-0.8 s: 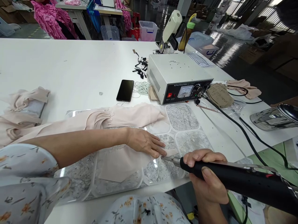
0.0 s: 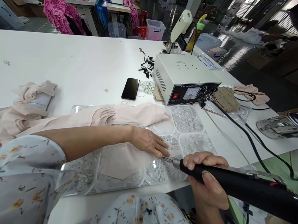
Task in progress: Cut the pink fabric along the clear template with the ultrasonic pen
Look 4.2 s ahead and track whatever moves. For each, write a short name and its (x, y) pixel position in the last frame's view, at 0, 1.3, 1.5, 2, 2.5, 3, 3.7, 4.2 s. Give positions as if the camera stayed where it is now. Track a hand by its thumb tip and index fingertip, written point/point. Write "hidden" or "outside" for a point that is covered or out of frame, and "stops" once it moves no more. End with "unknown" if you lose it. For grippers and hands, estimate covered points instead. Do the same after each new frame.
black ultrasonic cutting pen: (235, 184) (245, 182) (248, 187) (257, 192) (251, 185) (239, 172) (236, 167) (238, 169)
single sheer pale pink fabric piece: (131, 158) (133, 158) (142, 152) (155, 161) stops
left hand: (155, 150)/(154, 164) (158, 156)/(157, 156) (156, 169)/(159, 161) (156, 169)/(165, 160) (153, 164)/(163, 160) (153, 156)/(164, 156) (158, 151)/(155, 155) (157, 152)/(155, 154)
right hand: (206, 169)/(207, 166) (218, 168)/(222, 161) (218, 171)/(221, 165) (232, 176)/(232, 169) (227, 173)/(226, 166) (217, 160)/(218, 154) (217, 156)/(216, 151) (218, 156)/(217, 151)

